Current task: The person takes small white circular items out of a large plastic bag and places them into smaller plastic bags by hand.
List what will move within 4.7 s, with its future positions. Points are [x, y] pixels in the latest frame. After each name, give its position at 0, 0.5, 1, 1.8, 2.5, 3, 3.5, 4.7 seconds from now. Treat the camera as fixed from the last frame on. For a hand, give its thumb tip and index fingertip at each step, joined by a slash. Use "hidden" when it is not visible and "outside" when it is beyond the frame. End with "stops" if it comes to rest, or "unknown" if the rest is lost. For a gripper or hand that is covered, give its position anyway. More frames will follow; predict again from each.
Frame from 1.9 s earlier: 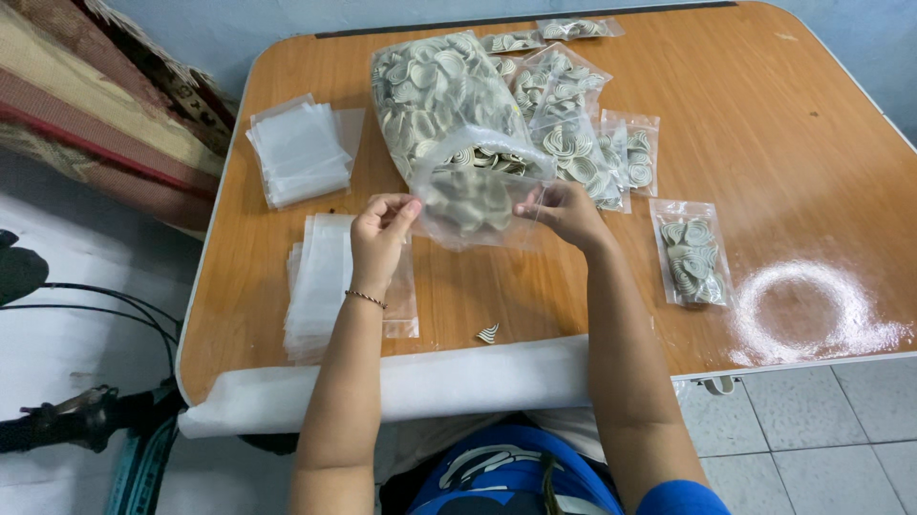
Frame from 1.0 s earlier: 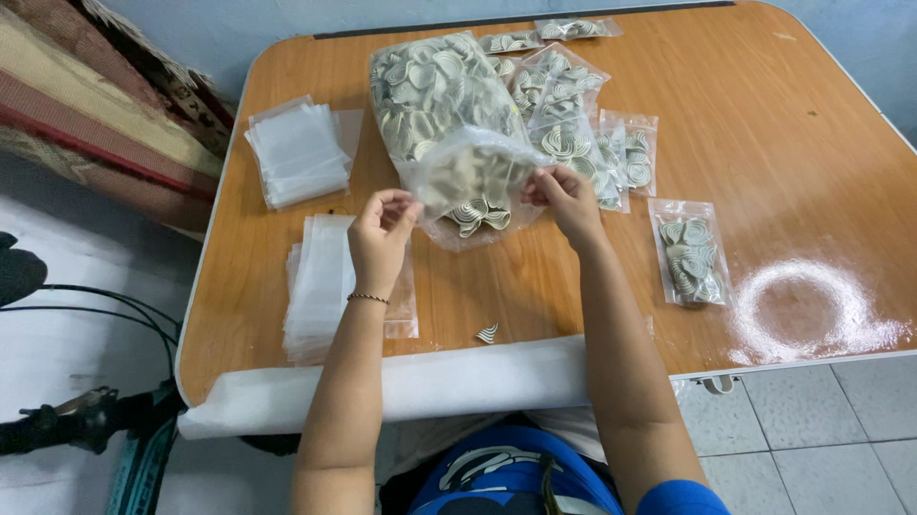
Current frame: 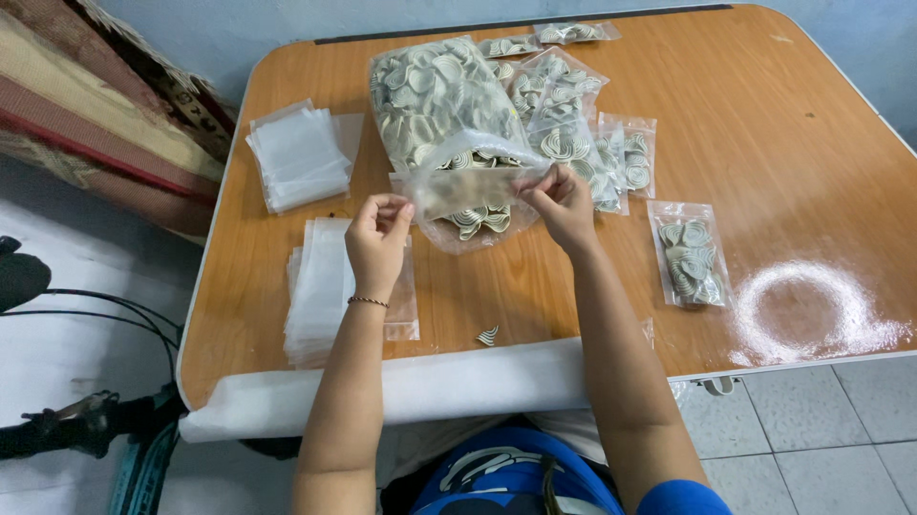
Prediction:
small clear zip bag: [464, 190] [455, 190] [461, 190] [457, 189] [446, 193] [452, 195] [460, 199] [442, 207]
left hand: [409, 208]/[405, 203] [398, 204]/[393, 198] [406, 206]/[403, 206] [405, 206]/[401, 206] [389, 200]/[388, 194] [393, 205]/[394, 199] [396, 213]/[410, 205] [454, 225]/[402, 169]
right hand: [516, 191]/[531, 191] [525, 197]/[543, 202] [508, 186]/[542, 172] [512, 178]/[507, 182] [508, 196]/[498, 174] [510, 194]/[501, 181] [524, 203]/[518, 209] [508, 199]/[478, 191]

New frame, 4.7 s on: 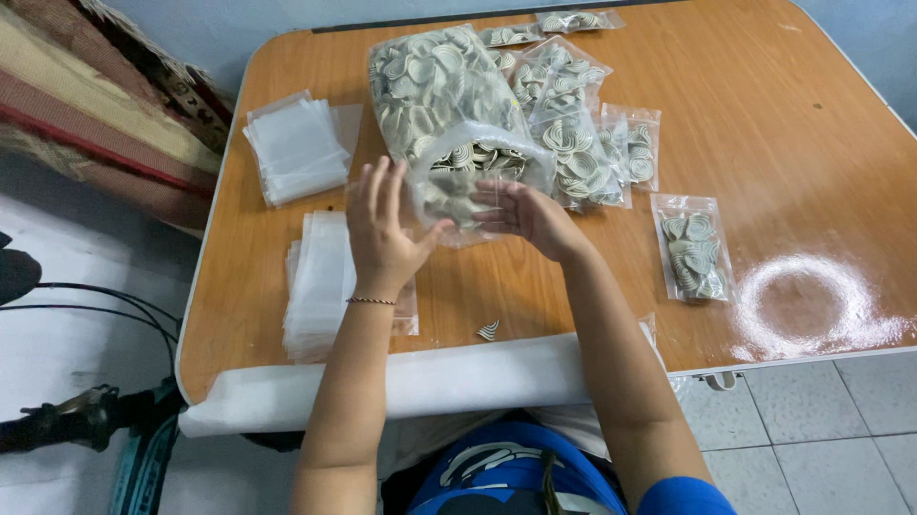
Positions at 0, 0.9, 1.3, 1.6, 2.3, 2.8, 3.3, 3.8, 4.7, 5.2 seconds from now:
small clear zip bag: [441, 200] [433, 218] [438, 218] [439, 220] [439, 220] [441, 221] [447, 228] [439, 220] stops
round white spiral chip: hidden hidden hidden hidden hidden [487, 194] [470, 211] hidden hidden hidden
left hand: [453, 219]/[401, 162] [451, 242]/[421, 185] [452, 247]/[428, 187] [453, 246]/[432, 187] [453, 248]/[432, 187] [456, 250]/[433, 187] [460, 259]/[444, 190] [468, 244]/[433, 178] [470, 235]/[426, 168] [467, 246]/[431, 174]
right hand: [508, 192]/[478, 184] [538, 180]/[522, 158] [477, 221]/[472, 210] [477, 241]/[474, 230] [476, 232]/[477, 220] [506, 201]/[497, 183] [489, 207]/[480, 195] [520, 174]/[513, 169] [503, 201]/[500, 194] [489, 193]/[498, 172]

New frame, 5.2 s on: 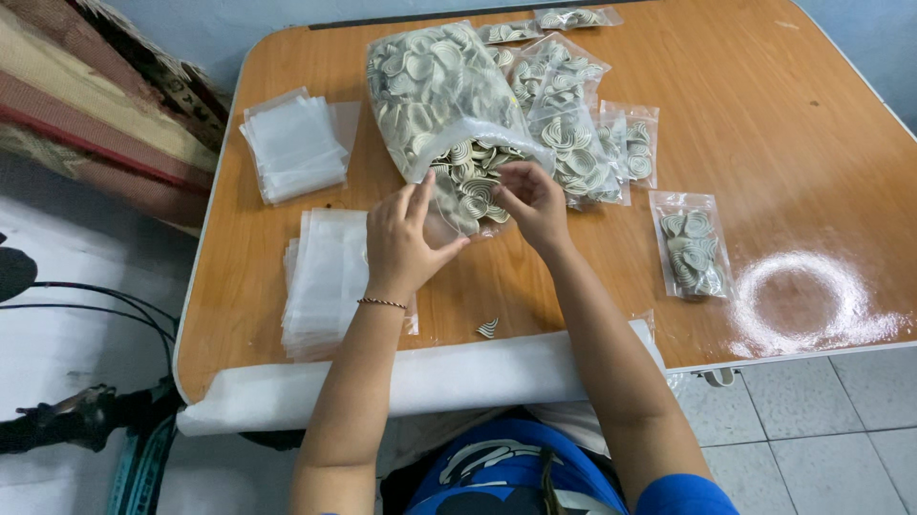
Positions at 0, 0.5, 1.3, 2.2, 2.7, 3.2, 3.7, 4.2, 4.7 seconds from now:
small clear zip bag: [440, 215] [449, 229] [442, 226] [407, 214] [409, 214] [410, 213] [412, 214] [421, 214] [453, 223]
round white spiral chip: [483, 190] [463, 212] hidden hidden hidden hidden hidden hidden hidden
round white spiral chip: hidden hidden hidden [472, 207] [472, 207] [472, 207] [473, 209] [488, 178] [508, 186]
left hand: [467, 243]/[431, 170] [471, 253]/[448, 178] [471, 248]/[443, 177] [434, 217]/[372, 163] [436, 217]/[372, 164] [441, 216]/[375, 165] [442, 218]/[374, 166] [455, 226]/[386, 168] [494, 248]/[436, 173]
right hand: [489, 189]/[498, 168] [473, 206]/[475, 196] [549, 157]/[535, 160] [559, 156]/[544, 163] [492, 191]/[492, 190] [506, 195]/[503, 187] [480, 218]/[479, 205] [495, 187]/[500, 181] [518, 177]/[536, 177]

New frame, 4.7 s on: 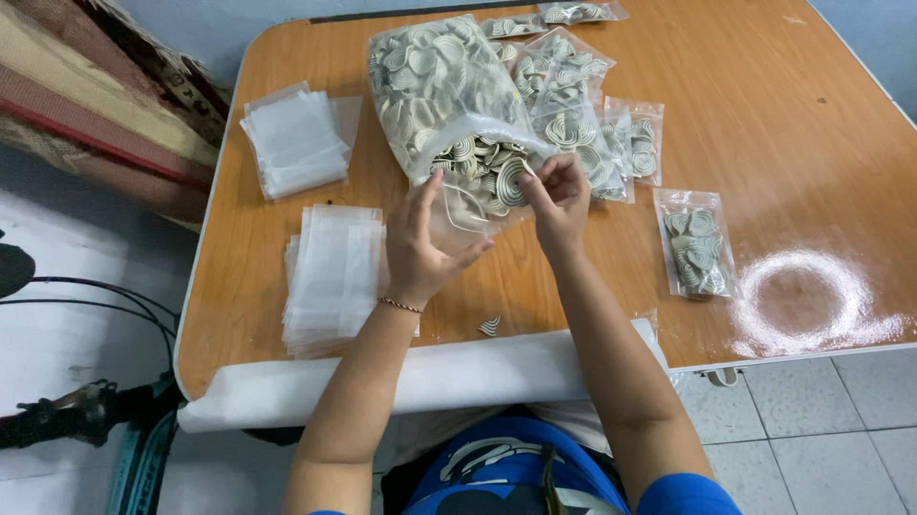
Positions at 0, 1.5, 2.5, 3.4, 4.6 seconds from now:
small clear zip bag: [456, 219] [430, 214] [410, 157] [433, 173] [478, 202]
round white spiral chip: [512, 182] hidden [420, 173] [436, 183] [467, 217]
left hand: [497, 245]/[439, 168] [462, 218]/[388, 164] [428, 195]/[409, 179] [435, 205]/[420, 186] [457, 237]/[454, 218]
right hand: [522, 172]/[540, 173] [450, 245]/[456, 223] [523, 187]/[518, 176] [470, 231]/[470, 215] [539, 164]/[544, 150]

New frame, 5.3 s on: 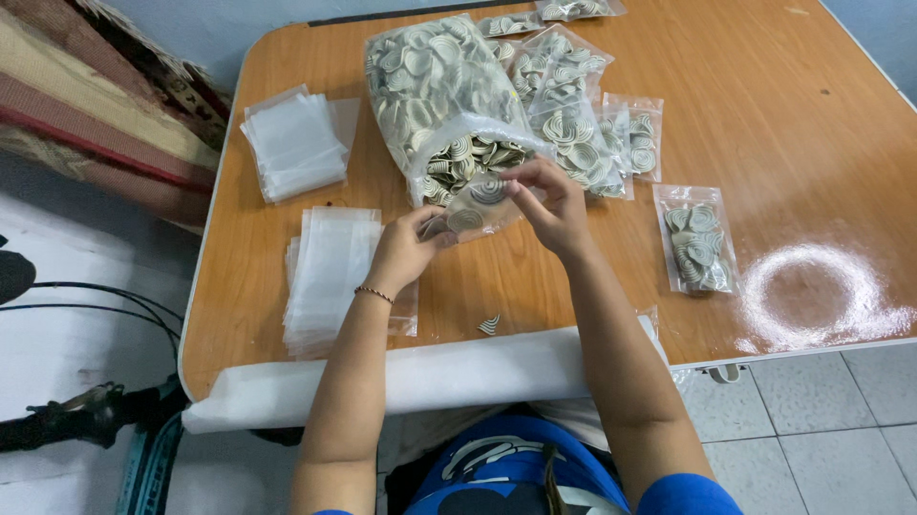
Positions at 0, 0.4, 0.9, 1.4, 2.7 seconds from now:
small clear zip bag: [473, 207] [469, 210] [471, 211] [455, 190] [460, 240]
round white spiral chip: [487, 190] [476, 199] [487, 212] [439, 172] [450, 239]
left hand: [455, 240]/[452, 217] [462, 245]/[460, 223] [472, 246]/[468, 223] [464, 212]/[458, 196] [453, 203]/[432, 182]
right hand: [505, 184]/[503, 173] [499, 186]/[491, 185] [503, 183]/[491, 173] [487, 190]/[489, 171] [464, 213]/[459, 211]

